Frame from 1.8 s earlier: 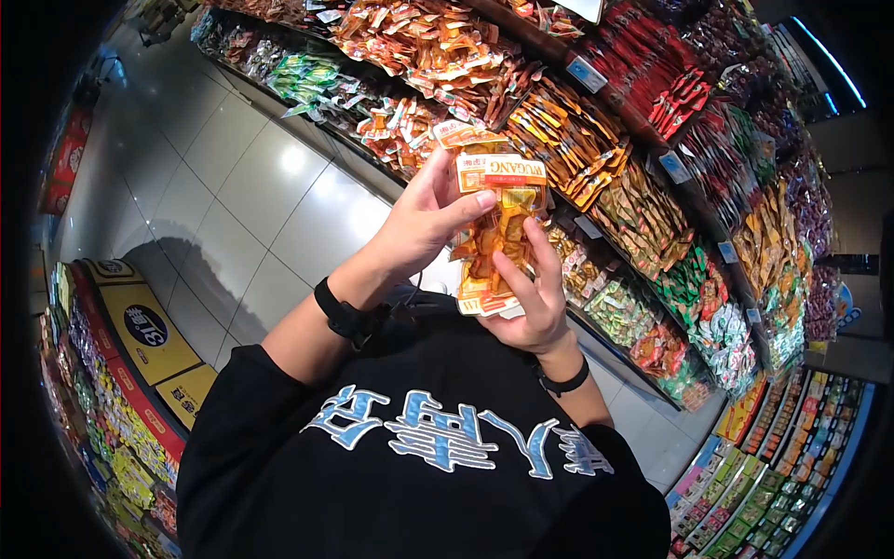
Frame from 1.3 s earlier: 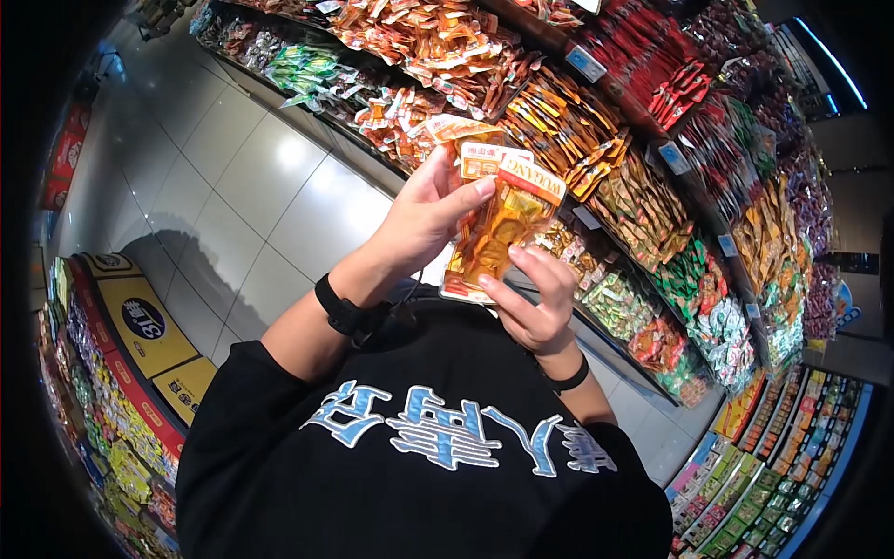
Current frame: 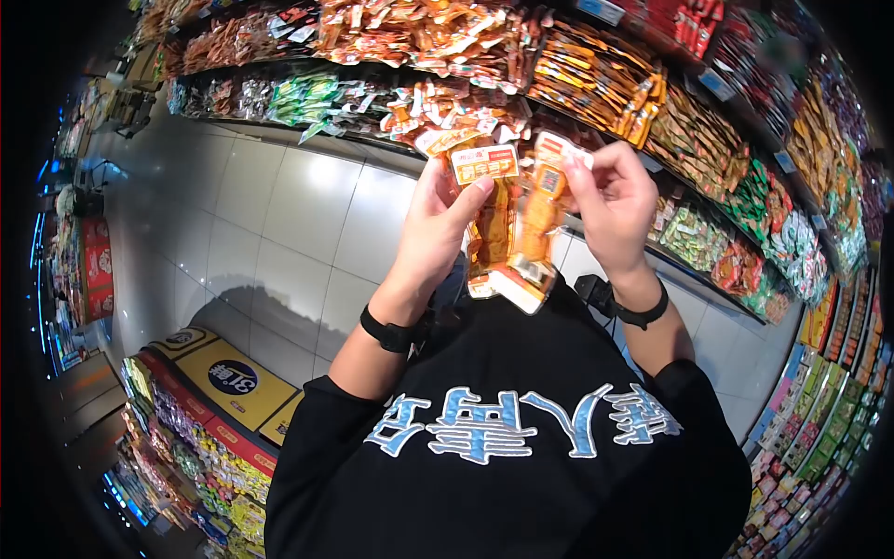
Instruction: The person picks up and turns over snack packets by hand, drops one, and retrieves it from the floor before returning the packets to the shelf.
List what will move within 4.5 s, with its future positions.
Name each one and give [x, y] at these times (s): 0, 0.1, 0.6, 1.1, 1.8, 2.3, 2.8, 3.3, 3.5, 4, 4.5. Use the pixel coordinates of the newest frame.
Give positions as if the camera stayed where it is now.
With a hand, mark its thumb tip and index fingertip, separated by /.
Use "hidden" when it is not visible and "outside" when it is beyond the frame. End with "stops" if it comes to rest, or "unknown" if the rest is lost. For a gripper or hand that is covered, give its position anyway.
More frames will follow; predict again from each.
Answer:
bunch of orange snack packets: [489, 217] [448, 201] [261, 168] [241, 138] [367, 19] [330, 15] hidden hidden hidden hidden hidden
left hand: [492, 179]/[483, 145] [449, 166]/[444, 138] [251, 149]/[264, 123] [227, 135]/[245, 107] [367, 5]/[365, 1] [333, 4]/[339, 2] outside outside outside [367, 14]/[360, 8] [372, 63]/[359, 58]
right hand: [563, 163]/[574, 174] [503, 152]/[520, 159] [265, 163]/[256, 122] [247, 143]/[240, 105] [382, 39]/[393, 11] [354, 23]/[373, 7] [424, 72]/[445, 67] [463, 102]/[479, 107] [509, 134]/[516, 143] [569, 172]/[584, 176] [557, 147]/[567, 155]

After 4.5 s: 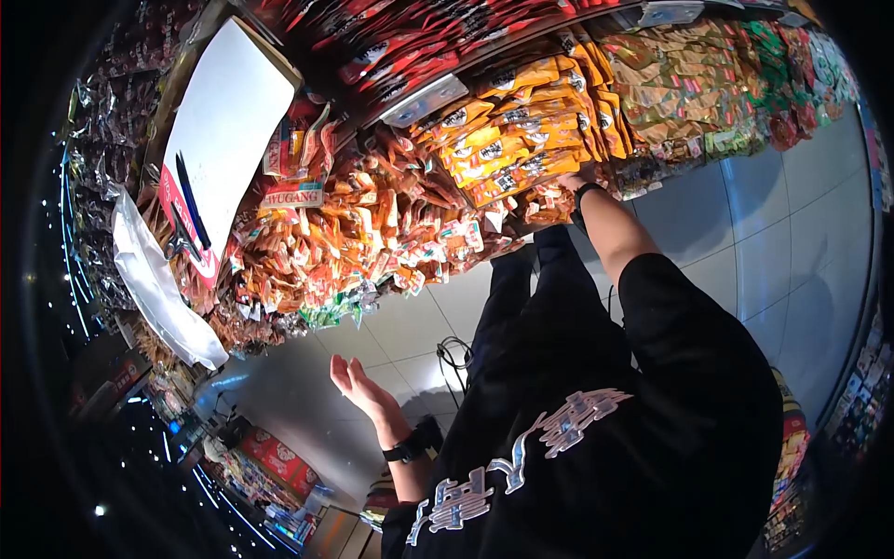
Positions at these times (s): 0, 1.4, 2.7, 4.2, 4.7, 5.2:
bunch of orange snack packets: hidden [583, 204] [680, 465] [442, 489] [439, 510] [462, 464]
single orange snack packet: hidden hidden [717, 463] [529, 491] [524, 497] [520, 504]
left hand: [351, 361]/[336, 354] [368, 398]/[367, 388] [684, 474]/[694, 428] [452, 501]/[464, 478] [449, 524]/[453, 497] [482, 477]/[470, 452]
right hand: [545, 169]/[558, 159] [591, 206]/[595, 203] [700, 471]/[705, 464] [544, 487]/[539, 498] [538, 492]/[533, 506] [527, 502]/[515, 509]

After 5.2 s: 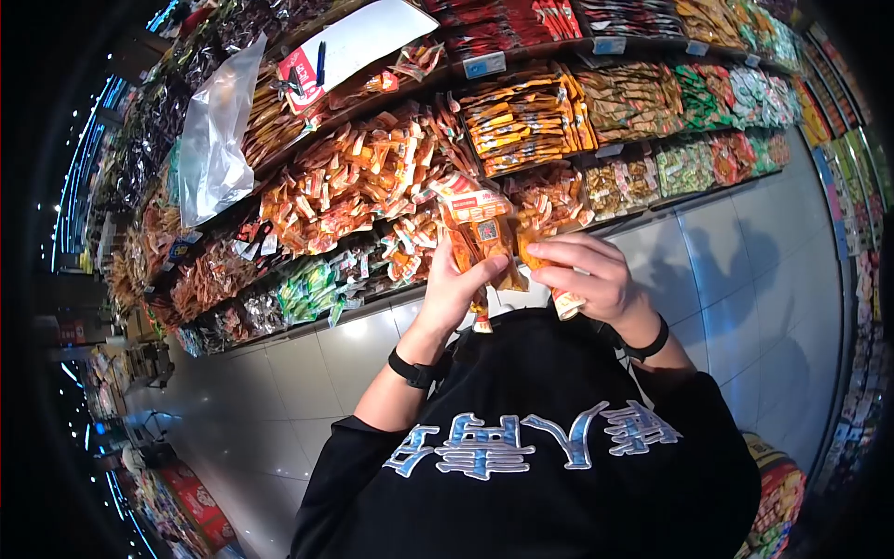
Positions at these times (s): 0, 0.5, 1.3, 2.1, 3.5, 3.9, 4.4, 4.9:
bunch of orange snack packets: [481, 240] [561, 177] [643, 210] [656, 210] [642, 179] [639, 185] [635, 187] [647, 184]
single orange snack packet: [548, 270] [613, 202] [657, 159] [703, 166] [678, 189] [667, 200] [655, 196] [666, 187]
left hand: [500, 257]/[491, 226] [576, 192]/[563, 168] [662, 238]/[647, 198] [670, 240]/[656, 198] [657, 188]/[636, 168] [665, 196]/[643, 167] [643, 207]/[623, 179] [667, 207]/[640, 169]
right hand: [552, 283]/[543, 271] [649, 215]/[622, 205] [658, 153]/[648, 130] [703, 135]/[697, 151] [658, 155]/[654, 150] [648, 154]/[644, 164] [651, 147]/[639, 176] [659, 151]/[650, 161]

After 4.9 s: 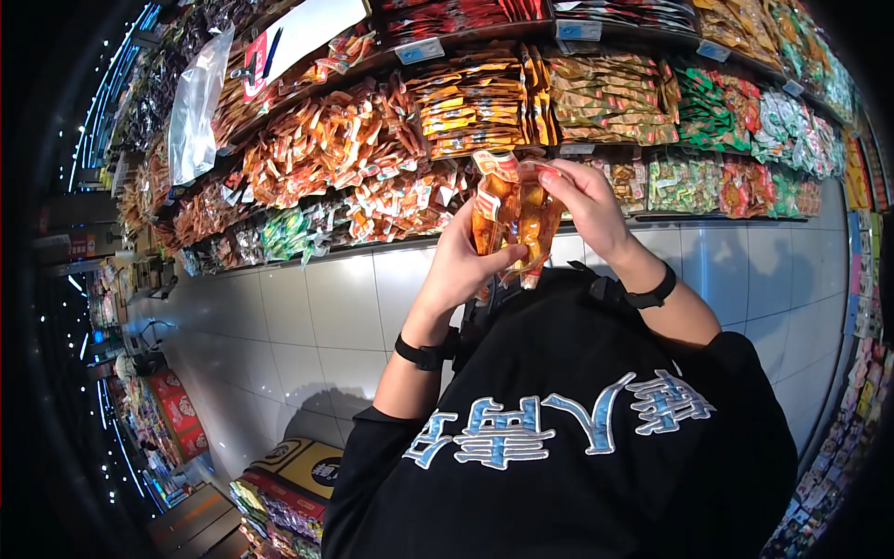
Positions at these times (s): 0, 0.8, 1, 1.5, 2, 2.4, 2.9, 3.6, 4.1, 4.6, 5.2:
bunch of orange snack packets: [511, 217] [525, 216] [527, 218] [527, 230] [473, 259] [480, 234] [530, 241] [504, 239] [403, 247] [300, 203] [348, 188]
single orange snack packet: [541, 224] [553, 212] [554, 215] [549, 226] [563, 236] [563, 239] [552, 235] [515, 234] hidden hidden hidden
left hand: [527, 250]/[511, 196] [534, 246]/[517, 211] [536, 247]/[518, 206] [545, 248]/[524, 217] [492, 260]/[524, 209] [504, 226]/[509, 212] [506, 212]/[498, 218] [479, 214]/[482, 214] [390, 221]/[413, 206] [300, 202]/[313, 192] [333, 168]/[354, 164]
right hand: [545, 176]/[532, 186] [567, 165]/[556, 159] [566, 172]/[551, 168] [555, 184]/[544, 179] [587, 159]/[572, 161] [576, 171]/[563, 167] [551, 180]/[542, 177] [520, 184]/[509, 177] [391, 195]/[383, 196] [286, 208]/[308, 162] [333, 202]/[360, 182]

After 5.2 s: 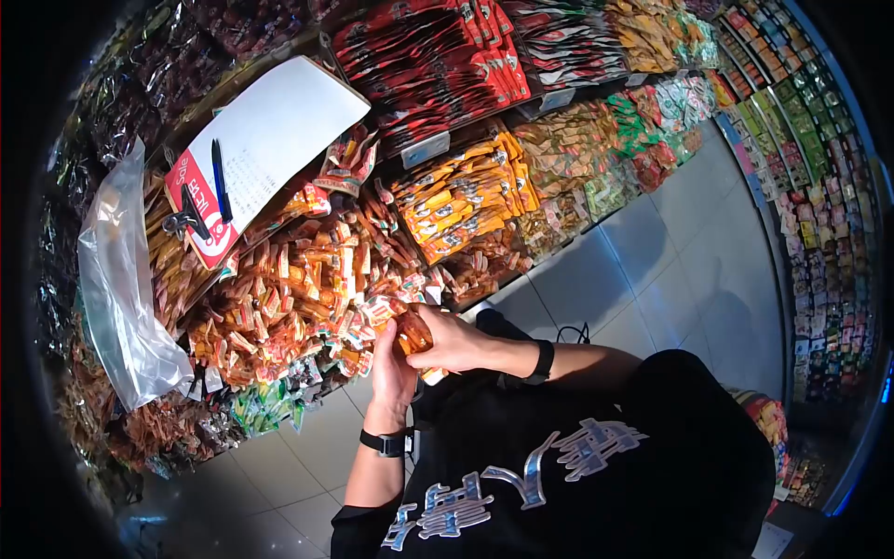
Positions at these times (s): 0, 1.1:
bunch of orange snack packets: [415, 337] [412, 81]
left hand: [387, 322]/[401, 306] [447, 356]/[456, 333]
right hand: [412, 361]/[416, 323] [429, 103]/[439, 43]

